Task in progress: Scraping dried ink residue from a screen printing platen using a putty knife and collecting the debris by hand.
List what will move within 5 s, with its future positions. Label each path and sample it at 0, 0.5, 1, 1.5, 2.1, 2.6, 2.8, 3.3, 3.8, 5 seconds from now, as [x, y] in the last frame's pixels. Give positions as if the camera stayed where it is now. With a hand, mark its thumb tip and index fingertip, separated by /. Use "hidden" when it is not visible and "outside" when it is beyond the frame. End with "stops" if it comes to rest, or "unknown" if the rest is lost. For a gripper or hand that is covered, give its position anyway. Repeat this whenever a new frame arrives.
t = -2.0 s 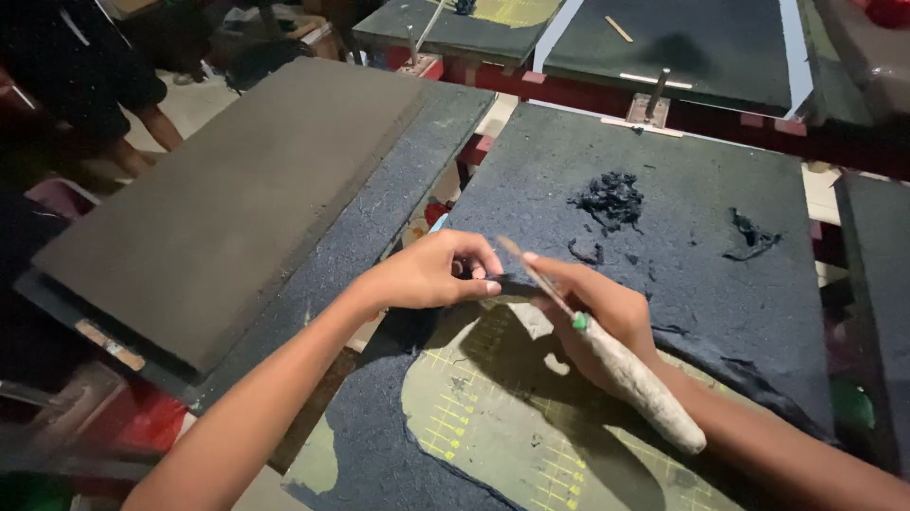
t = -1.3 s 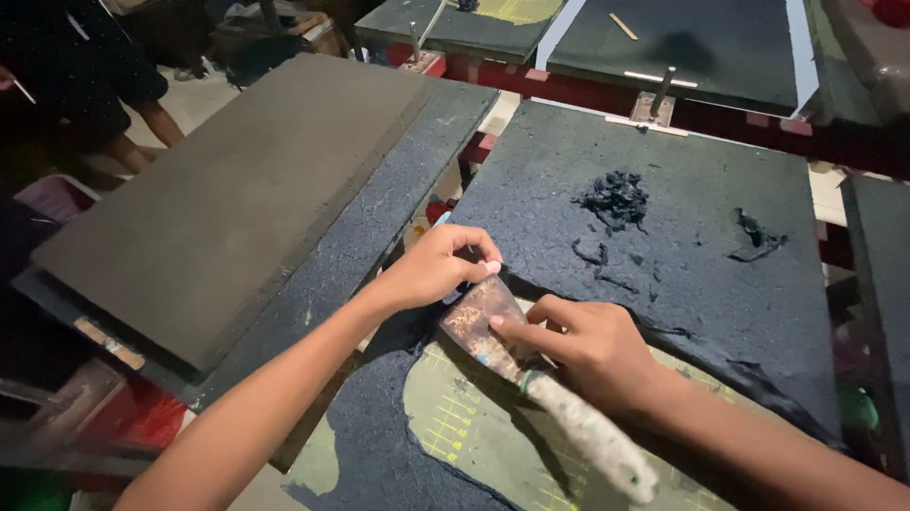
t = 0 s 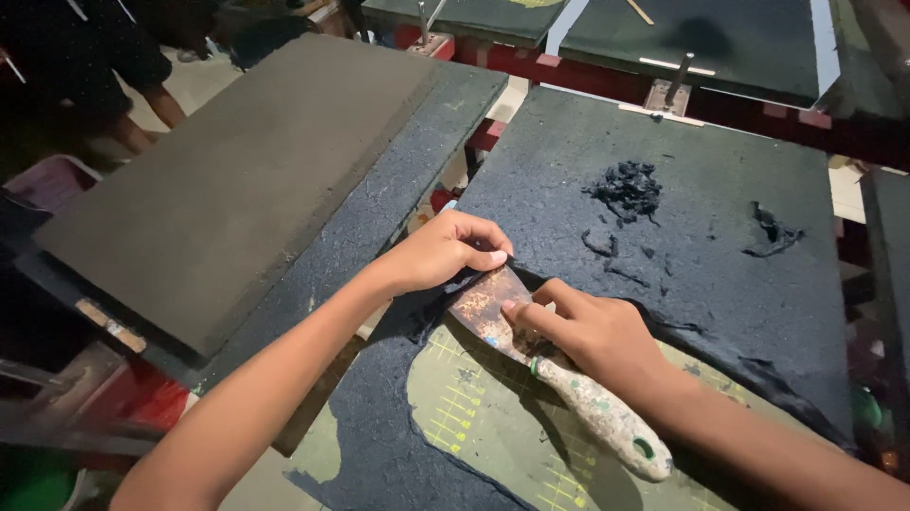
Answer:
putty knife with paint-stained white handle: [555, 373] [558, 377] [550, 387] [552, 372] [553, 368] [554, 368] [554, 370] [554, 377] [565, 371] [549, 401]
left hand: [506, 257]/[510, 264] [507, 262]/[514, 271] [500, 254]/[502, 263] [501, 253]/[503, 263] [500, 253]/[507, 261] [503, 254]/[503, 262] [505, 253]/[504, 261] [502, 252]/[506, 261] [502, 251]/[503, 261] [502, 294]/[473, 272]
right hand: [534, 316]/[520, 324] [528, 320]/[532, 332] [533, 324]/[521, 341] [537, 314]/[526, 322] [531, 314]/[531, 321] [534, 313]/[532, 324] [534, 316]/[530, 325] [533, 322]/[520, 332] [531, 321]/[533, 328] [546, 354]/[530, 333]

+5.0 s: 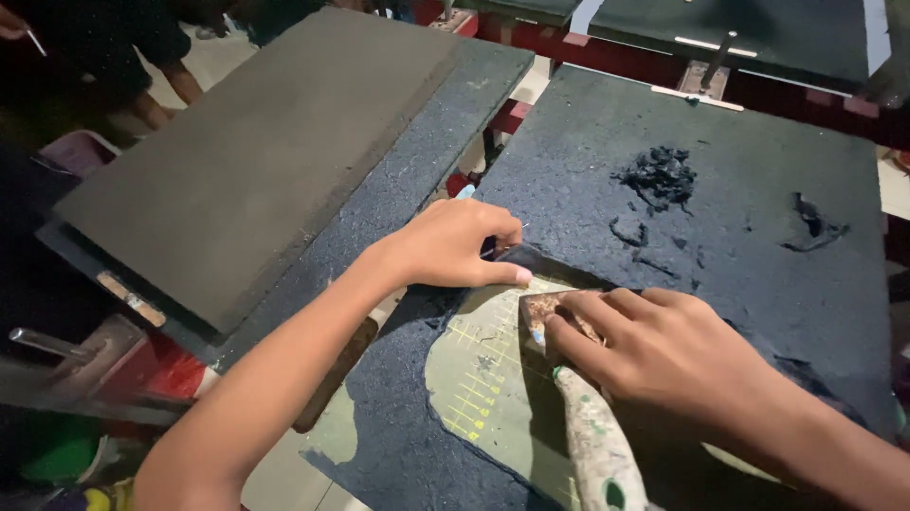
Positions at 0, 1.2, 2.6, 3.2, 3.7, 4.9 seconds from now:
putty knife with paint-stained white handle: [576, 392] [527, 375] [528, 371] [529, 392] [543, 387] [534, 374]
left hand: [528, 279]/[498, 256] [525, 259]/[501, 257] stops
right hand: [574, 344]/[558, 321] [558, 320]/[545, 300] [566, 317]/[554, 303] [547, 343]/[526, 318] [553, 342]/[519, 310] [565, 321]/[556, 302]

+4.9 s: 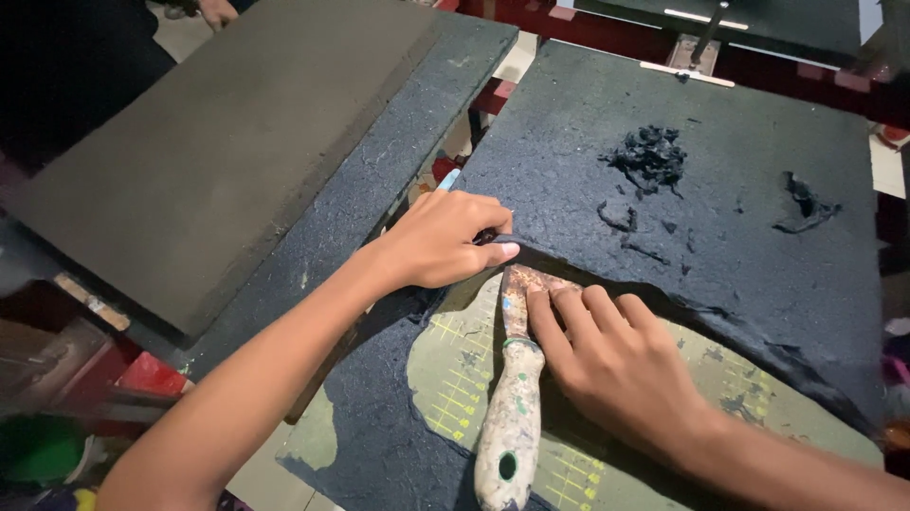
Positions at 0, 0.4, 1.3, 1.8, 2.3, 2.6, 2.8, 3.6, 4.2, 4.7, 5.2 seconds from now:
putty knife with paint-stained white handle: [520, 369] [517, 372] [512, 378] [512, 378] [512, 378] [510, 381] [513, 392] [511, 368] [529, 381] stops
right hand: [552, 312]/[543, 293] [552, 312]/[540, 295] [556, 330]/[552, 315] [550, 332]/[553, 314] [556, 330]/[555, 320] [537, 329]/[539, 311] [538, 342]/[515, 314] [555, 311]/[551, 303] [551, 322]/[522, 302] [546, 322]/[524, 311] [554, 322]/[524, 309]

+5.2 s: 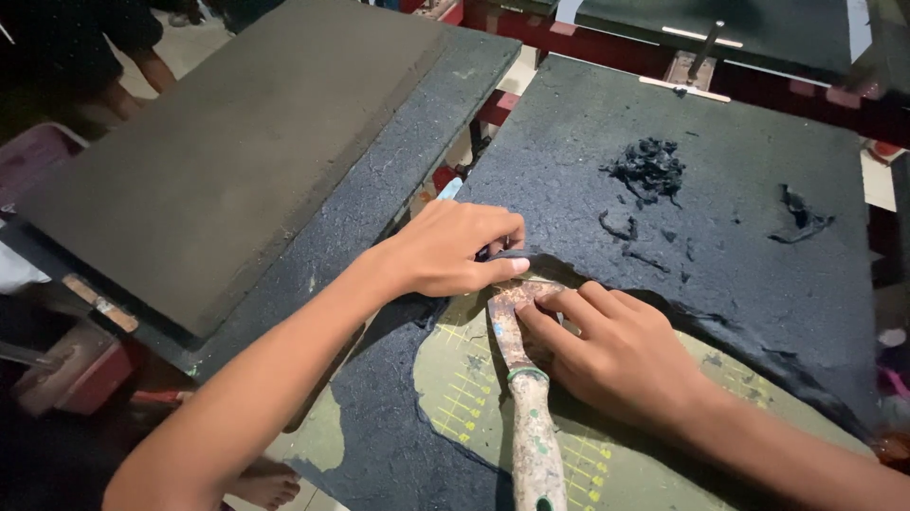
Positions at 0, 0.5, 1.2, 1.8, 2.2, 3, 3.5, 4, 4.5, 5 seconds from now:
putty knife with paint-stained white handle: [529, 389] [531, 387] [531, 388] [531, 389] [529, 383] outside outside outside outside outside
left hand: [522, 266]/[506, 252] [519, 259]/[512, 248] [519, 260]/[497, 251] [522, 267]/[504, 254] [517, 255]/[501, 250] [518, 303]/[510, 285] [784, 390]/[736, 317] [792, 386]/[741, 331] [791, 348]/[748, 322] [790, 352]/[739, 327]
right hand: [556, 328]/[527, 314] [563, 325]/[528, 311] [559, 322]/[527, 309] [539, 330]/[535, 316] [547, 321]/[548, 315] outside/[768, 496] outside/[778, 482] outside/[787, 483] [766, 476]/[747, 441] [775, 477]/[749, 434]

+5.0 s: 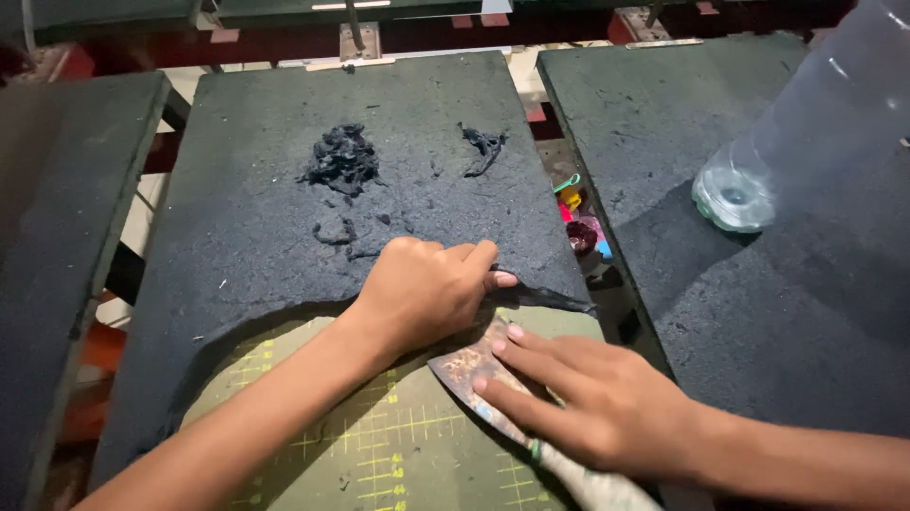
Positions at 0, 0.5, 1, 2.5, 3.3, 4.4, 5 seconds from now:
putty knife with paint-stained white handle: [539, 450] [544, 422] [541, 436] [546, 426] [546, 425] [548, 428] [574, 400]
left hand: [510, 275]/[468, 275] [502, 271]/[460, 277] [503, 272]/[457, 277] [504, 273]/[456, 277] [505, 278]/[457, 273] [500, 315]/[464, 274] [343, 304]/[308, 292]
right hand: [519, 408]/[487, 384] [525, 373]/[493, 346] [530, 386]/[521, 357] [531, 372]/[504, 348] [535, 371]/[503, 350] [534, 381]/[494, 354] [539, 360]/[473, 365]

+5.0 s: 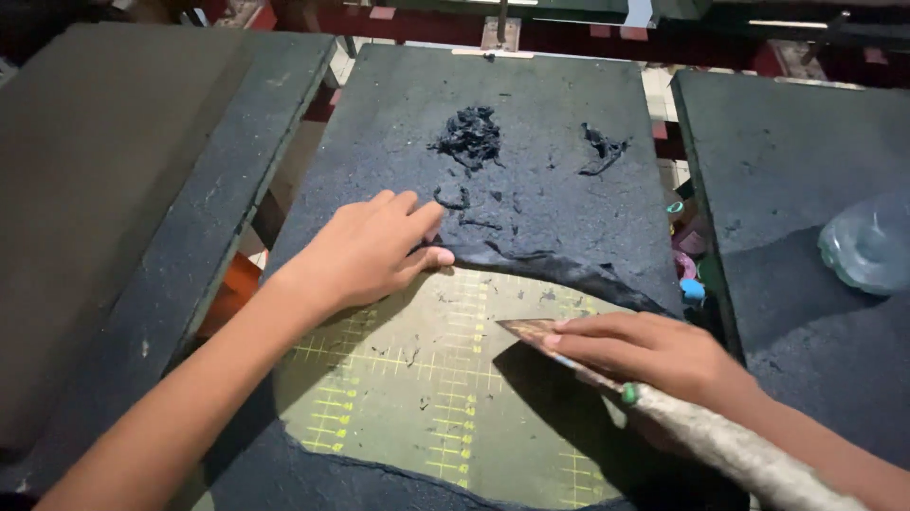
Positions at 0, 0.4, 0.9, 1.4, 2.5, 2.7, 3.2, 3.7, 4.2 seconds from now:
putty knife with paint-stained white handle: [643, 399] [502, 389] [539, 386] [474, 341] [471, 364] [449, 346] [493, 361] [494, 355] [494, 354]
left hand: [448, 258]/[420, 241] [439, 241]/[402, 241] [441, 236]/[414, 246] [428, 237]/[410, 237] [428, 233]/[412, 235] [425, 233]/[409, 234] [370, 187]/[393, 185] [377, 293]/[345, 269] [370, 246]/[339, 250]
right hand: [615, 354]/[551, 342] [454, 341]/[435, 339] [531, 331]/[482, 315] [423, 305]/[405, 298] [418, 338]/[393, 334] [406, 317]/[380, 314] [474, 325]/[430, 303] stops

